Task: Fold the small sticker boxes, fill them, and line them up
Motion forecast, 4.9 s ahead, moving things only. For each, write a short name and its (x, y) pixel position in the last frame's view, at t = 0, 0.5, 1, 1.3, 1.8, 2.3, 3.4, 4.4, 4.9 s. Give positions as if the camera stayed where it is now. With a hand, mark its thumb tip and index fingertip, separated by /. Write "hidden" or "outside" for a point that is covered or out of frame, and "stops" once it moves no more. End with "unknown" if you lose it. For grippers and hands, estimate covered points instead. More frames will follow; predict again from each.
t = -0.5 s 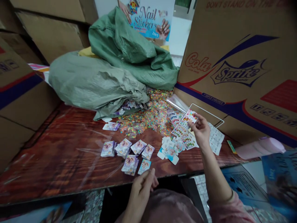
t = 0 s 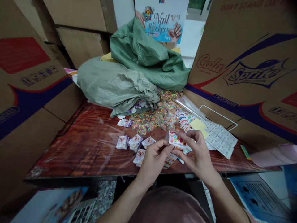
colorful nail sticker strip: (179, 141) (168, 171) (164, 166) (163, 168) (167, 166) (166, 162) (162, 159) (159, 154) (160, 139)
small purple sticker box: (125, 123) (125, 123) (125, 123) (125, 123) (125, 123) (125, 123) (125, 123) (126, 125) (147, 140)
left hand: (174, 145)/(177, 149) (170, 151)/(172, 155) (171, 159)/(167, 155) (168, 161)/(168, 163) (167, 161)/(161, 158) (167, 164)/(163, 149) (155, 148)/(152, 142) (127, 119)/(123, 118) (143, 138)/(139, 132)
right hand: (174, 151)/(176, 134) (180, 148)/(174, 141) (172, 156)/(167, 153) (169, 160)/(163, 150) (171, 158)/(165, 159) (175, 157)/(169, 148) (167, 160)/(161, 157) (163, 155)/(158, 153) (163, 148)/(156, 140)

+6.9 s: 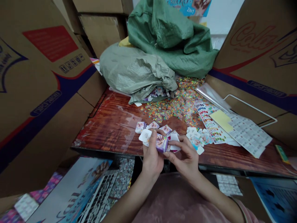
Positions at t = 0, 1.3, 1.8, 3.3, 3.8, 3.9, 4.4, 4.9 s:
colorful nail sticker strip: (174, 142) (186, 139) (176, 142) (173, 150) (181, 148) (181, 148) (181, 144) (180, 147)
small purple sticker box: (159, 142) (162, 146) (159, 144) (159, 146) (163, 150) (163, 151) (163, 151) (162, 155)
left hand: (156, 130)/(159, 136) (157, 132)/(165, 141) (149, 136)/(161, 138) (150, 141)/(160, 139) (168, 155)/(160, 143) (167, 156)/(160, 144) (169, 157)/(160, 145) (169, 161)/(159, 149)
right hand: (166, 154)/(169, 143) (184, 146)/(178, 142) (166, 156)/(170, 145) (168, 155)/(166, 148) (176, 150)/(173, 145) (177, 152)/(173, 146) (180, 155)/(175, 147) (175, 154)/(173, 150)

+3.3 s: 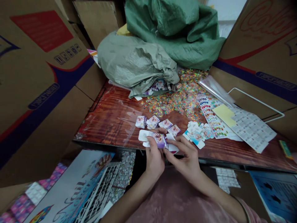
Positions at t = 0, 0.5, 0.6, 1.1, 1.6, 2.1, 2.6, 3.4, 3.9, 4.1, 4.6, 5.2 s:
colorful nail sticker strip: (172, 144) (180, 142) (180, 142) (181, 138) (180, 141) (170, 143) (147, 147) (115, 147) (152, 139) (173, 138) (186, 143) (181, 134)
small purple sticker box: (158, 140) (162, 144) (162, 145) (161, 145) (160, 149) (151, 149) (133, 150) (109, 152) (137, 145) (159, 141) (177, 148) (177, 140)
left hand: (149, 135)/(160, 133) (167, 149)/(159, 137) (166, 150)/(159, 138) (168, 151)/(160, 139) (168, 154)/(159, 143) (158, 151)/(151, 143) (133, 145)/(137, 145) (103, 148)/(112, 146) (145, 143)/(141, 143) (161, 143)/(156, 138) (181, 151)/(175, 145) (179, 135)/(177, 138)
right hand: (167, 149)/(166, 142) (176, 144)/(173, 139) (176, 146)/(173, 140) (179, 149)/(174, 141) (175, 148)/(172, 144) (166, 150)/(164, 147) (144, 154)/(140, 151) (116, 156)/(107, 152) (151, 140)/(151, 130) (169, 141)/(168, 135) (186, 144)/(182, 141) (194, 121)/(189, 117)

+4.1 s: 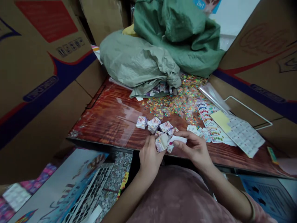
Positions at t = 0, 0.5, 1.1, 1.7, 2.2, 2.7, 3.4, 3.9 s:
colorful nail sticker strip: (178, 140) (188, 146) (183, 136) (181, 136) (183, 130) (181, 131) (189, 135) hidden
small purple sticker box: (161, 143) (178, 150) (179, 143) (178, 142) (178, 135) (176, 136) (182, 138) (182, 140)
tiny colorful candy packet: hidden hidden hidden (185, 115) (188, 133) (182, 136) hidden hidden
left hand: (163, 145)/(159, 139) (182, 154)/(176, 147) (181, 137)/(178, 141) (182, 137)/(178, 141) (182, 136)/(180, 138) (178, 138)/(177, 138) (180, 139)/(181, 134) (180, 137)/(181, 134)
right hand: (174, 143)/(174, 137) (189, 146)/(184, 144) (196, 125)/(192, 121) (186, 116)/(182, 115) (191, 135)/(187, 134) (186, 140)/(182, 136) (191, 135)/(190, 131) (189, 136)/(184, 136)

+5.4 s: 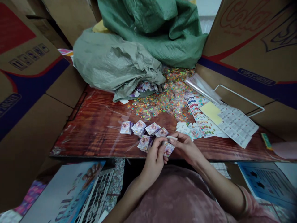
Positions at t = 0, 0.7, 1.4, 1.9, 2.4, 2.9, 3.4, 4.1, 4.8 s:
small purple sticker box: (168, 147) (171, 150) (171, 148) (172, 149) (177, 152) (174, 152) (176, 151) stops
large white label sheet with yellow patch: (231, 122) (231, 122) (231, 122) (229, 118) (235, 115) (240, 112) (242, 111) stops
left hand: (165, 145)/(166, 142) (168, 145)/(162, 139) (171, 143)/(168, 137) (174, 145)/(170, 138) (178, 147)/(175, 141) (175, 147)/(172, 141) (177, 147)/(174, 141) stops
right hand: (170, 141)/(169, 141) (174, 142)/(172, 141) (186, 150)/(185, 134) (245, 142)/(242, 134) (264, 133)/(257, 125) (275, 126)/(266, 118) (274, 122)/(269, 117) stops

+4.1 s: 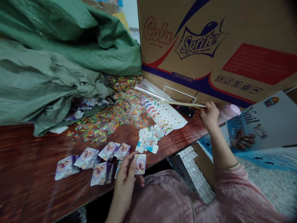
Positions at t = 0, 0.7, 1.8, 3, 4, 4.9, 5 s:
small purple sticker box: (139, 164) (139, 164) (138, 165) (138, 166) (138, 167) (101, 207) (94, 197)
large white label sheet with yellow patch: (185, 103) (184, 103) (184, 104) (184, 104) (182, 109) (158, 134) (158, 134)
left hand: (138, 161)/(137, 153) (138, 160)/(136, 153) (136, 161)/(136, 153) (136, 162)/(136, 155) (136, 163)/(136, 155) (95, 203)/(97, 190) (65, 219)/(76, 200)
right hand: (201, 107)/(199, 104) (202, 107)/(199, 104) (202, 107)/(199, 104) (201, 108)/(199, 106) (201, 119)/(196, 114) (107, 213)/(91, 196) (97, 206)/(85, 188)

